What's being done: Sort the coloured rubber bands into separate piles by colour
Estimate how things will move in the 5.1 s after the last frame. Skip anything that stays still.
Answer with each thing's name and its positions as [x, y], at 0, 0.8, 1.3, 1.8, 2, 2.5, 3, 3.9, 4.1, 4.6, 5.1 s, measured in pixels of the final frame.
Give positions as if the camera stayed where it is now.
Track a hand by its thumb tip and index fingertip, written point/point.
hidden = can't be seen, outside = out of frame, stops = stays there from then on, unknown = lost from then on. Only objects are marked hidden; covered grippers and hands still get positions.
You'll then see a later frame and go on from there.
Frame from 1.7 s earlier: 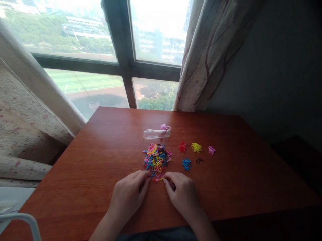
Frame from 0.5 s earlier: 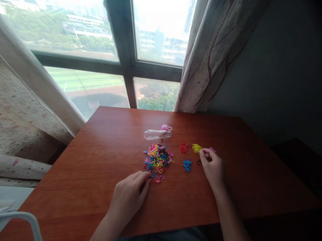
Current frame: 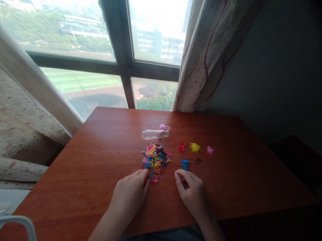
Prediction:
blue rubber band: [151, 175] [174, 168] [185, 161] hidden hidden hidden hidden hidden hidden hidden hidden
pink rubber band: hidden hidden hidden [160, 177] [160, 177] [159, 177] [160, 177] [157, 181] [158, 182] [161, 178] [209, 150]
left hand: [146, 179]/[147, 183] [168, 170]/[169, 172] [180, 166]/[180, 167] [147, 178]/[150, 179] [145, 179]/[149, 179] [146, 179]/[150, 178] [146, 180]/[150, 180] [152, 186]/[155, 189] [150, 185]/[155, 187] [148, 180]/[153, 178] [149, 180]/[152, 179]
right hand: [179, 176]/[174, 177] [172, 187]/[170, 193] [172, 189]/[168, 193] [171, 186]/[166, 189] [169, 183]/[165, 185] [164, 178]/[161, 181] [165, 178]/[161, 181] [162, 184]/[156, 182] [162, 182]/[157, 183] [164, 180]/[159, 180] [210, 154]/[209, 152]

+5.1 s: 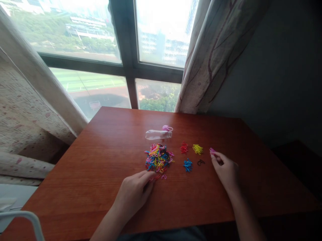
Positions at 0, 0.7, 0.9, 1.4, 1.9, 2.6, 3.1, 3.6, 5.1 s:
red rubber band: [156, 178] [155, 178] [157, 177] [157, 173] [183, 144] hidden hidden hidden hidden
left hand: [152, 179]/[155, 179] [152, 181]/[155, 179] [152, 181]/[154, 181] [153, 174]/[156, 175] [181, 144]/[178, 141] [166, 163]/[168, 163] [147, 181]/[152, 178] [147, 177]/[150, 176] [149, 178]/[152, 179]
right hand: [212, 155]/[211, 154] [199, 164]/[197, 161] [183, 173]/[178, 171] [177, 177]/[172, 176] [177, 178]/[171, 176] [177, 178]/[171, 177] [173, 178]/[169, 178] [169, 179]/[166, 181] [204, 163]/[202, 162]

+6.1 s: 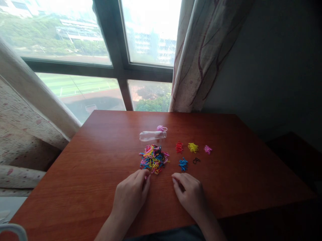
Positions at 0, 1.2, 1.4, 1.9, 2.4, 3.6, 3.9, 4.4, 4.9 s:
pink rubber band: [145, 177] [145, 177] [145, 177] [145, 177] [144, 176] [209, 150] hidden hidden hidden
left hand: [147, 177]/[148, 178] [162, 169]/[165, 170] [143, 175]/[144, 175] [138, 179]/[141, 177] [138, 179]/[141, 177] [139, 179]/[142, 179] [139, 179]/[142, 179] [139, 178]/[143, 171] [140, 177]/[144, 168]
right hand: [176, 179]/[172, 180] [171, 190]/[165, 191] [169, 189]/[164, 191] [151, 188]/[148, 189] [148, 180]/[146, 181] [212, 152]/[212, 153] [210, 154]/[210, 155] [177, 174]/[175, 178] [177, 175]/[174, 178]

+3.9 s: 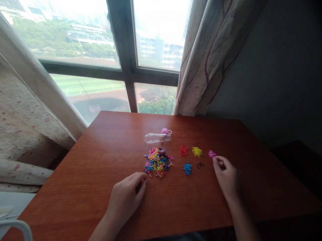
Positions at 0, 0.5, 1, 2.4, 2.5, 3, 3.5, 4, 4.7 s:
red rubber band: [147, 178] [149, 175] [149, 173] [151, 176] [150, 178] [183, 157] [184, 148] hidden hidden
left hand: [144, 181]/[147, 181] [144, 180]/[148, 173] [145, 178]/[149, 170] [147, 179]/[148, 179] [146, 180]/[147, 181] [177, 157]/[176, 160] [180, 149]/[180, 150] [151, 173]/[152, 174] [150, 179]/[153, 180]
right hand: [215, 159]/[215, 160] [182, 178]/[179, 182] [182, 179]/[179, 182] [181, 179]/[178, 182] [181, 179]/[178, 182] [176, 187]/[173, 192] [177, 186]/[173, 189] [176, 185]/[172, 187] [165, 179]/[161, 178]

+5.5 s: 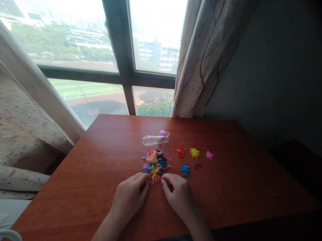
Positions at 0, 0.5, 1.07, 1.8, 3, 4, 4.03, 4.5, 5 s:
pink rubber band: hidden hidden hidden hidden [161, 178] [167, 177] [169, 176] [214, 154] hidden
right hand: [165, 180]/[161, 181] [167, 179]/[163, 181] [165, 181]/[162, 183] [165, 178]/[163, 182] [164, 179]/[162, 182] [173, 177]/[169, 181] [175, 176]/[172, 179] [216, 155]/[216, 156] [202, 165]/[200, 164]

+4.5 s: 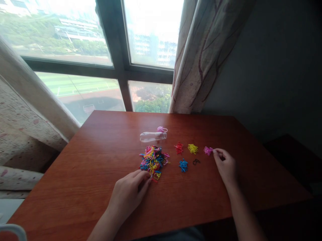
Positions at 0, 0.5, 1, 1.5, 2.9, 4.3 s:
red rubber band: [155, 180] [155, 180] [155, 180] [154, 180] [179, 146] hidden
left hand: [149, 180]/[149, 179] [149, 180]/[149, 180] [146, 180]/[148, 179] [149, 180]/[152, 178] [168, 154]/[168, 154] [148, 180]/[149, 181]
right hand: [214, 150]/[214, 151] [200, 161]/[198, 159] [172, 179]/[167, 181] stops

